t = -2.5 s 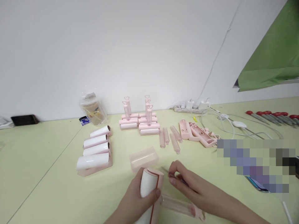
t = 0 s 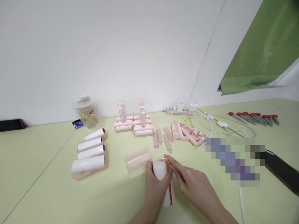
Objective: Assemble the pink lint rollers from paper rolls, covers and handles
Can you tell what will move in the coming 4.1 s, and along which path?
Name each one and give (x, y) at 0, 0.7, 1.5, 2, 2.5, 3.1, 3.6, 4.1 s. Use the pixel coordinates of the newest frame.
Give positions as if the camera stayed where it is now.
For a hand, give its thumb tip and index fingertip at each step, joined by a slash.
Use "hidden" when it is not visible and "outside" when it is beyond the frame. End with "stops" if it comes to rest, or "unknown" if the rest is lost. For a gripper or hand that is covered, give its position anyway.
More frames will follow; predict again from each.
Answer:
thin metal prying tool: (168, 163) (165, 152) (146, 148) (146, 148) (158, 123) (139, 155) (137, 158) (127, 159)
white paper roll: (160, 174) (142, 158) (135, 158) (134, 157) (135, 151) (125, 140) (121, 145) (104, 152)
pink roller frame: (172, 189) (169, 180) stops
pink roll end plug: (159, 162) (146, 153) (141, 154) (143, 152) (150, 137) hidden hidden hidden
left hand: (171, 166)/(160, 170) (147, 158)/(140, 150) (136, 160)/(137, 155) (135, 158)/(135, 153) (140, 153)/(135, 143) (130, 138)/(119, 132) (126, 144)/(114, 135) (118, 149)/(101, 143)
right hand: (176, 169)/(165, 157) (155, 153)/(152, 143) (145, 159)/(140, 151) (147, 157)/(141, 148) (157, 126)/(152, 126) (136, 155)/(132, 150) (131, 161)/(131, 160) (121, 152)/(120, 152)

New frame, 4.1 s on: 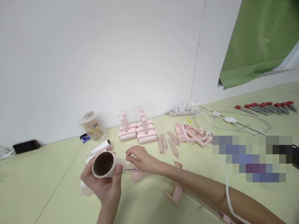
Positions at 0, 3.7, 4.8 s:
white paper roll: (109, 165) (95, 178) (95, 178)
pink roller frame: (178, 190) (180, 125) (169, 130)
left hand: (119, 161)/(103, 157) (185, 124)/(183, 123) (168, 176)/(181, 186)

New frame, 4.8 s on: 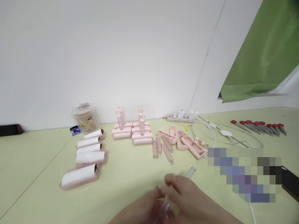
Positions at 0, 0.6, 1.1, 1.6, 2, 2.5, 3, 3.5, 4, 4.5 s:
thin metal prying tool: hidden (167, 179) (189, 157) (208, 138) (199, 136) (189, 134) hidden hidden hidden (164, 198)
clear pink handle tube: (163, 210) (155, 197) (144, 195) (133, 192) (153, 153) (155, 154) stops
pink heart-loop cap: hidden (160, 180) (183, 160) (204, 142) hidden hidden hidden hidden hidden hidden
white paper roll: (143, 141) (143, 141) (143, 141) (143, 141) (143, 141) (143, 141) (140, 145) (148, 176) (131, 203) (142, 210)
translucent pink cover: hidden hidden hidden hidden hidden hidden (140, 148) (148, 182) (142, 173) (142, 173)
pink roller frame: (142, 136) (142, 136) (142, 136) (142, 136) (142, 136) (142, 136) (138, 139) (147, 167) (142, 203) (153, 215)
clear pink handle tube: (142, 127) (142, 127) (142, 127) (142, 127) (142, 127) (142, 127) (143, 130) (162, 156) (171, 211) outside
pink heart-loop cap: (142, 117) (142, 117) (142, 117) (142, 117) (142, 117) (142, 117) (142, 120) (172, 145) (207, 216) outside
left hand: (160, 184)/(173, 197) (161, 184)/(163, 191) unknown
right hand: (167, 201)/(165, 194) (169, 178)/(164, 170) unknown

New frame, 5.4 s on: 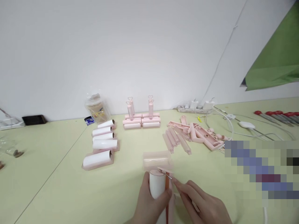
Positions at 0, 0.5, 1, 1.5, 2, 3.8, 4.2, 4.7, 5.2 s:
thin metal prying tool: (167, 175) (189, 176) (162, 155) (163, 147) (181, 116) (200, 177) (183, 194) hidden hidden
white paper roll: (157, 188) (165, 171) (153, 165) (150, 160) (162, 147) (97, 173) (94, 174) stops
translucent pink cover: (157, 160) (157, 160) (157, 160) (157, 160) (157, 160) (103, 180) (95, 180) stops
pink roller frame: (171, 198) (189, 196) (193, 198) (193, 198) (193, 198) (187, 190) (162, 188) (148, 182) (133, 175)
clear pink handle tube: (179, 202) (195, 202) (212, 202) (212, 202) (212, 202) (204, 196) (177, 191) (194, 171) (209, 154)
pink roll end plug: (157, 173) (165, 161) (158, 160) (160, 154) (170, 132) hidden hidden hidden hidden
left hand: (170, 187)/(163, 178) (178, 175)/(168, 165) (155, 165)/(153, 156) (152, 163)/(150, 153) (170, 153)/(165, 141) (105, 175)/(103, 158) (167, 183)/(166, 176) unknown
right hand: (185, 194)/(172, 181) (196, 184)/(188, 172) (160, 163)/(157, 156) (163, 157)/(161, 151) (178, 122)/(173, 122) (212, 206)/(207, 189) (183, 197)/(180, 187) unknown

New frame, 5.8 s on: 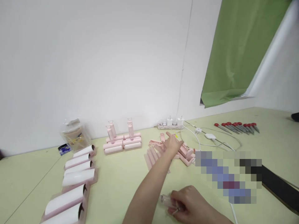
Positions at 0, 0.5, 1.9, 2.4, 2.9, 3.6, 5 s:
thin metal prying tool: (176, 211) outside hidden hidden hidden hidden (168, 177)
clear pink handle tube: (168, 200) (155, 221) hidden hidden (142, 167) (146, 165) hidden
white paper roll: (133, 146) (133, 146) (133, 146) (133, 146) (133, 146) (133, 146) (140, 187)
pink roller frame with handle: (132, 139) (132, 139) (132, 139) (132, 139) (132, 139) (132, 139) (142, 177)
left hand: (183, 139)/(175, 135) (159, 180)/(167, 216) unknown
right hand: (174, 209)/(176, 208) outside/(162, 208) unknown

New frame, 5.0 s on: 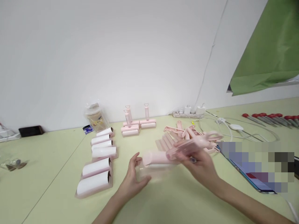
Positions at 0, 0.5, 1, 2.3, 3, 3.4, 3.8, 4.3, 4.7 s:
thin metal prying tool: (192, 159) (202, 181) (178, 182) (180, 182) (176, 151) (157, 148) (161, 132) hidden hidden
white paper roll: (160, 165) (140, 192) (151, 191) (166, 185) (153, 163) (147, 162) (143, 155) (149, 147) (142, 143)
translucent pink cover: (154, 172) (151, 164) stops
pink roller frame with handle: (164, 157) (153, 192) (161, 201) (177, 198) (182, 181) stops
pink roll end plug: hidden hidden hidden (166, 173) (156, 157) (153, 157) (161, 145) hidden hidden
left hand: (147, 176)/(138, 154) (150, 177)/(150, 177) (160, 190)/(160, 180) (178, 183)/(169, 180) (157, 166)/(151, 155) (146, 166)/(146, 156) (147, 158)/(143, 149) (157, 148)/(151, 141) (149, 141)/(137, 133)
right hand: (175, 155)/(174, 155) (190, 182)/(177, 172) (173, 183)/(161, 176) (186, 189)/(178, 167) (166, 157)/(164, 151) (156, 157)/(149, 153) (161, 138)/(155, 140) (157, 146)/(147, 139) (146, 162)/(145, 166)

